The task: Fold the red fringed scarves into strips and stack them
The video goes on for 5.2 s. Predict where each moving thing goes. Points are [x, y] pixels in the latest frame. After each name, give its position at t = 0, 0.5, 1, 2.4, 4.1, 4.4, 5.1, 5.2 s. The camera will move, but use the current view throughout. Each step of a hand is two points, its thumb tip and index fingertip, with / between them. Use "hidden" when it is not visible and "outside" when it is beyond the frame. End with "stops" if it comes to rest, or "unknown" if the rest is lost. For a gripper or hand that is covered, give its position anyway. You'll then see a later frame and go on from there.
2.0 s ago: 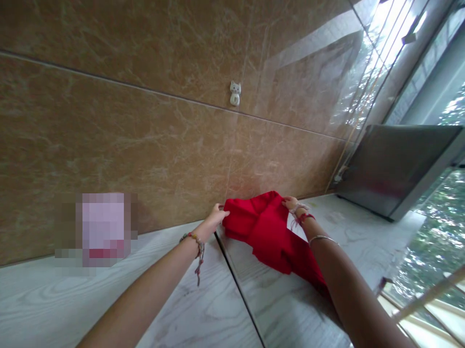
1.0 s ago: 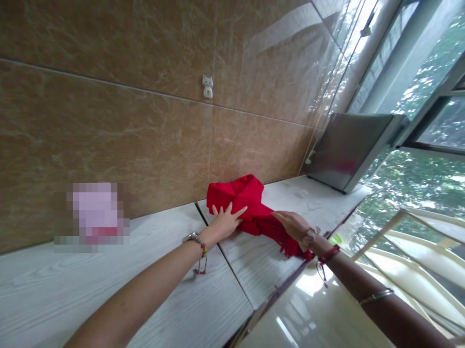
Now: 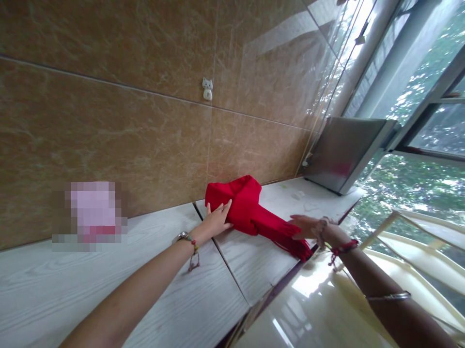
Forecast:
left hand: [231, 224]/[232, 200] [213, 209]/[226, 200] [210, 211]/[223, 198] outside/[7, 300] [203, 196]/[207, 199] unknown

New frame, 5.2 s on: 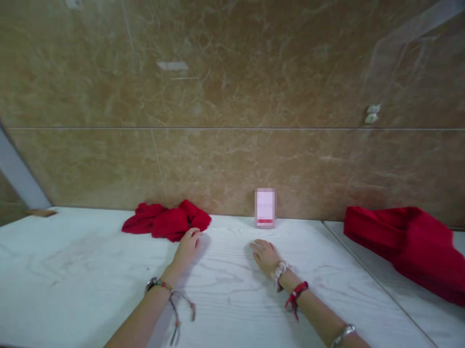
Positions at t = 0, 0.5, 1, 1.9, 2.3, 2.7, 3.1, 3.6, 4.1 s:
red fringed scarf: [167, 219] [167, 219] [170, 220] [244, 249] [244, 251] [254, 258] [253, 256] [248, 256] [254, 258]
left hand: [196, 238]/[203, 234] [175, 231]/[166, 224] [170, 228]/[160, 221] [218, 244]/[218, 230] [230, 247]/[232, 234] [231, 248]/[234, 237] [239, 259]/[243, 248] [238, 251]/[242, 245] [244, 256]/[247, 244]
right hand: [255, 254]/[247, 248] [205, 232]/[204, 222] [192, 230]/[187, 228] [339, 251]/[327, 243] [255, 264]/[250, 255] [275, 250]/[270, 248] [269, 250]/[262, 250] [254, 264]/[251, 263] [263, 253]/[259, 257]

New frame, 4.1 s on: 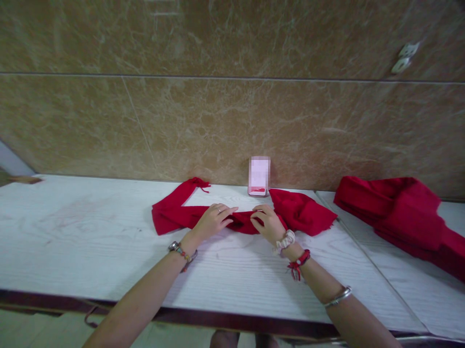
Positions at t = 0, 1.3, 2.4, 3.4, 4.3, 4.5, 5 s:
red fringed scarf: [242, 221] [241, 223] [244, 227] [258, 213] [257, 219] stops
left hand: [233, 220]/[237, 210] [236, 219]/[242, 213] [238, 222]/[244, 214] [220, 219]/[220, 224] [245, 213]/[253, 201] [249, 219]/[260, 209] [244, 222]/[251, 208]
right hand: [252, 217]/[249, 220] [246, 223]/[244, 228] [251, 217]/[247, 223] [302, 201]/[301, 206] [269, 213]/[270, 197] [268, 223]/[262, 205] [267, 216]/[262, 213]

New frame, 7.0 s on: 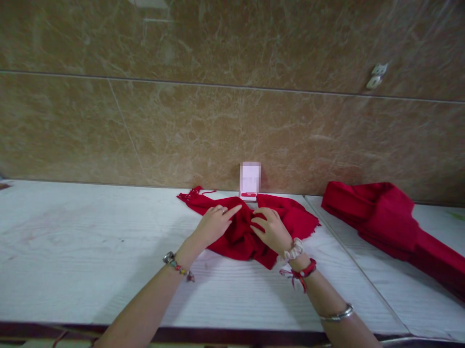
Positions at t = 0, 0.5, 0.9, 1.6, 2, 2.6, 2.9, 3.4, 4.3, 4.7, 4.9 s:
red fringed scarf: [243, 230] [246, 235] [248, 235] [252, 232] [251, 231] [248, 233] [247, 232] [250, 231] [239, 229] [234, 239] [231, 230]
left hand: [230, 220]/[238, 209] [232, 234]/[247, 220] [228, 234]/[243, 216] [230, 222]/[234, 219] [207, 219]/[212, 220] [233, 225]/[235, 224] [230, 216]/[232, 219] [205, 205]/[207, 206] [173, 200]/[175, 198] [230, 232]/[242, 223] [189, 210]/[198, 202]
right hand: [252, 224]/[250, 225] [256, 236]/[257, 240] [266, 222]/[259, 223] [272, 214]/[268, 205] [287, 209]/[285, 210] [258, 220]/[256, 218] [259, 219]/[256, 216] [296, 205]/[291, 208] [283, 206]/[280, 205] [270, 213]/[266, 211] [271, 217]/[265, 209]

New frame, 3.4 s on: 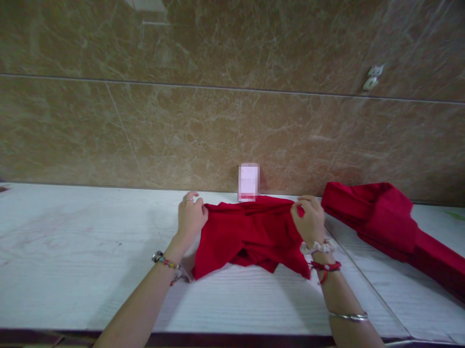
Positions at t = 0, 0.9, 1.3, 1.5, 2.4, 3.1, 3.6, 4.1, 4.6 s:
red fringed scarf: [248, 233] [238, 232] [233, 242] [229, 233] [227, 217] [231, 222] [234, 244] [230, 237] [230, 230]
left hand: [203, 207]/[205, 209] [170, 203]/[173, 201] [229, 235]/[241, 225] [187, 213]/[196, 204] [187, 208]/[195, 198] [214, 220]/[219, 220] [206, 212]/[206, 215] [216, 228]/[220, 230] [218, 214]/[219, 218]
right hand: [294, 207]/[289, 209] [282, 208]/[279, 207] [269, 215]/[264, 213] [269, 219]/[264, 211] [269, 221]/[262, 206] [270, 223]/[264, 216] [285, 211]/[285, 211] [267, 222]/[265, 221] [242, 240]/[235, 233]

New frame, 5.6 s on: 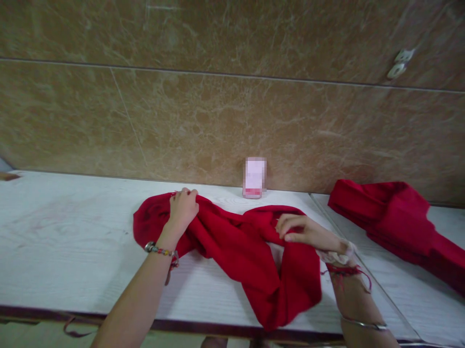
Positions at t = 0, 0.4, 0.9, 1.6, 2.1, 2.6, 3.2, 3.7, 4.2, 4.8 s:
red fringed scarf: [232, 243] [233, 246] [232, 240] [229, 242] [230, 241] [228, 241] [229, 243] [230, 232] [227, 230] [227, 236]
left hand: [194, 202]/[198, 196] [235, 223]/[236, 222] [192, 202]/[192, 205] [224, 208]/[225, 211] [223, 206]/[222, 207] [217, 216]/[214, 216] [235, 212]/[236, 216] [202, 190]/[203, 197] [214, 201]/[215, 200] [229, 207]/[224, 214]
right hand: [284, 240]/[281, 244] [253, 239]/[259, 242] [277, 231]/[285, 238] [249, 236]/[246, 241] [248, 228]/[249, 233] [278, 223]/[285, 236] [260, 227]/[259, 232] [302, 207]/[301, 212] [281, 209]/[281, 201] [292, 222]/[290, 231]

